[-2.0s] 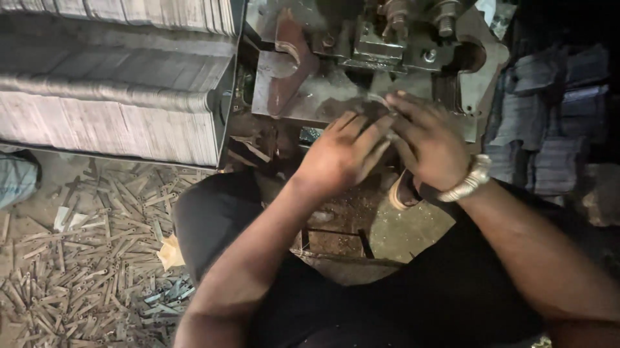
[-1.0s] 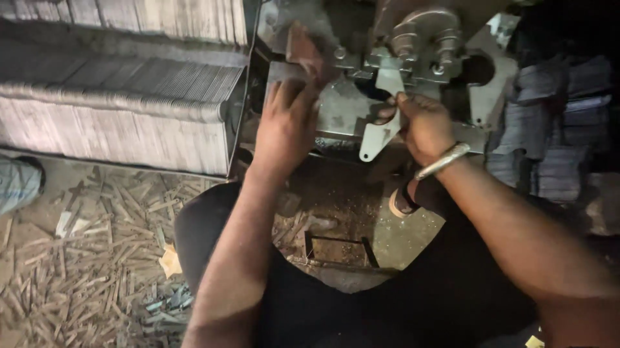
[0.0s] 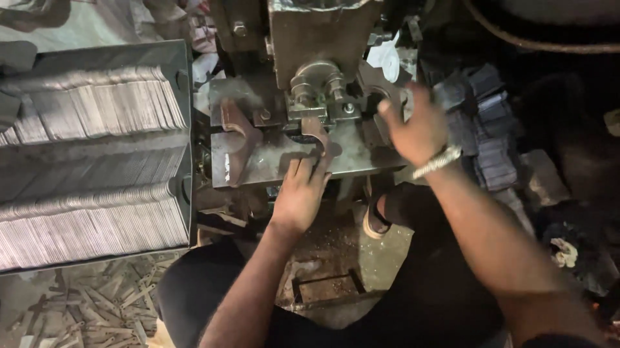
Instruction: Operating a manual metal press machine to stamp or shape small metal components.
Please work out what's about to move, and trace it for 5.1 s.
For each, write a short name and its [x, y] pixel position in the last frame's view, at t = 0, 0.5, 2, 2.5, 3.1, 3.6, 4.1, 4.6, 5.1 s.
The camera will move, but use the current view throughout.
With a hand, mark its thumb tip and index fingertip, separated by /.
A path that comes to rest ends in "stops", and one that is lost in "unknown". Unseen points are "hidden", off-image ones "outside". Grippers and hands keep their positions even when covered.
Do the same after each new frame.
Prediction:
notched flat metal plate: [322, 140] [320, 145] [324, 151] [333, 155] [322, 161] [323, 151] [314, 198] [325, 169] [322, 172]
notched flat metal plate: [244, 137] [244, 137] [244, 137] [244, 137] [244, 137] [244, 137] [244, 137] [250, 145] [263, 150]
left hand: [328, 177]/[327, 152] [324, 179]/[321, 155] [327, 190]/[324, 178] [328, 186]/[333, 164] [330, 198]/[329, 176] [334, 196]/[331, 173] [301, 201]/[293, 175] [256, 178]/[249, 164] [269, 175]/[259, 161]
right hand: [382, 107]/[412, 82] [368, 121]/[387, 98] outside outside [344, 172]/[343, 161] [350, 175]/[330, 162] [339, 195]/[336, 192] [327, 152]/[323, 159] [328, 156]/[327, 160]

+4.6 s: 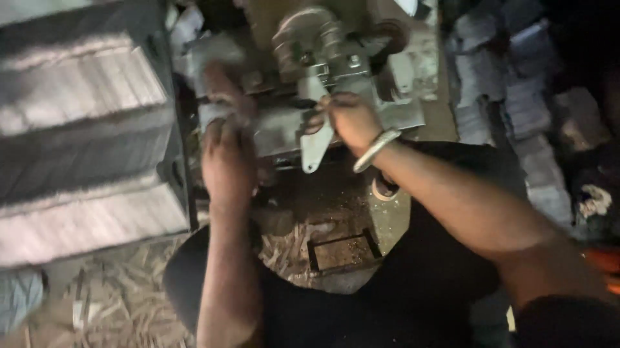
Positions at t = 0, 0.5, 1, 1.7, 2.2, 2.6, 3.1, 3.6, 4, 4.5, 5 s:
notched flat metal plate: [322, 121] [320, 124] [418, 90] hidden hidden [418, 43] [418, 43] [418, 43] hidden hidden hidden
notched flat metal plate: [232, 99] [251, 104] [282, 122] [318, 111] [321, 127] [324, 142] [331, 117] [335, 123] [423, 71] [423, 45] [423, 45]
notched flat metal plate: hidden hidden [242, 104] [242, 104] [242, 104] [242, 104] [247, 100] [289, 119] [335, 107] [337, 111] [329, 112]
left hand: [245, 137]/[235, 121] [258, 132]/[246, 116] [276, 153]/[275, 133] [311, 166]/[318, 149] [282, 144]/[277, 138] [288, 154]/[274, 125] [253, 133]/[240, 117] [282, 151]/[280, 133] [338, 147]/[335, 120] [334, 150]/[334, 124] [337, 161]/[330, 133]
right hand: [322, 100]/[319, 109] [325, 105]/[326, 110] [427, 66]/[424, 69] [375, 77]/[369, 61] [316, 143]/[306, 123] [343, 150]/[340, 150] [331, 100]/[325, 108] [344, 110]/[344, 118] [433, 61]/[429, 61] [423, 48]/[429, 38] [344, 148]/[337, 134]

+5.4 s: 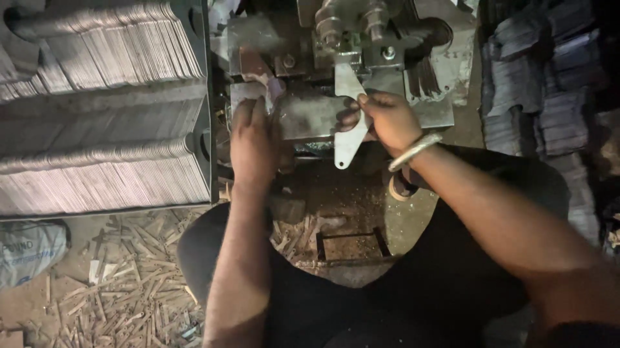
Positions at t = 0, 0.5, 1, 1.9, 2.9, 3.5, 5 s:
notched flat metal plate: [356, 114] [350, 103] [398, 106] [458, 37] [458, 37] [458, 37] hidden
notched flat metal plate: [266, 82] [260, 80] [352, 99] [351, 95] [349, 109] [363, 117] [494, 44]
notched flat metal plate: hidden hidden [269, 94] [269, 94] [262, 82] [347, 104] [339, 135]
left hand: [273, 119]/[261, 94] [260, 109]/[254, 89] [342, 142]/[349, 120] [355, 137]/[355, 110] [265, 118]/[256, 98] [333, 150]/[335, 128] unknown
right hand: [361, 96]/[351, 104] [356, 87]/[347, 94] [410, 99]/[408, 99] [398, 97]/[397, 86] [354, 87]/[349, 95] [370, 102]/[364, 103] [341, 146]/[336, 132]

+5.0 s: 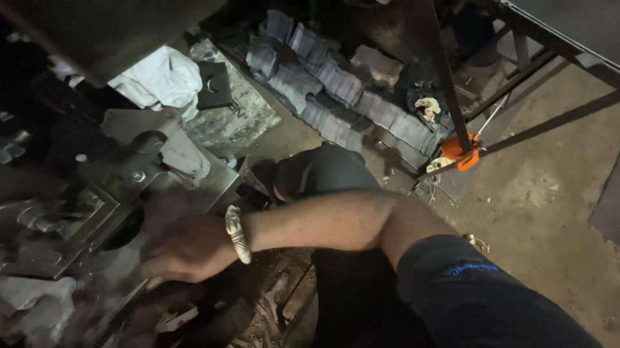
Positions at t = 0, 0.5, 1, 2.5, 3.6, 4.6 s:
notched flat metal plate: [136, 288] [149, 239] [147, 243] [148, 132] stops
right hand: [156, 286]/[142, 279] [140, 219]/[148, 231] [138, 227]/[155, 234] [133, 179]/[156, 128] [165, 192]/[144, 150] [161, 185]/[134, 142]

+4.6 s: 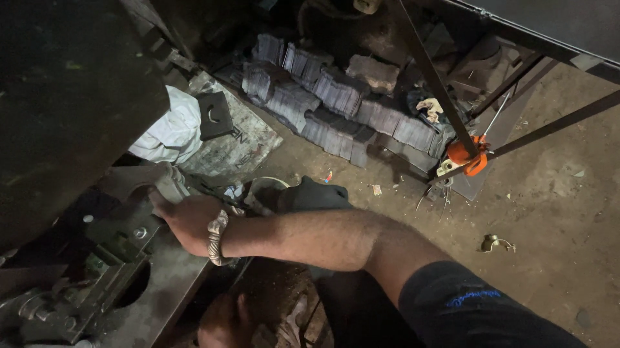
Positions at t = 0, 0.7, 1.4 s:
right hand: [179, 222]/[151, 187] [147, 247]/[166, 196] [148, 217]/[173, 166]

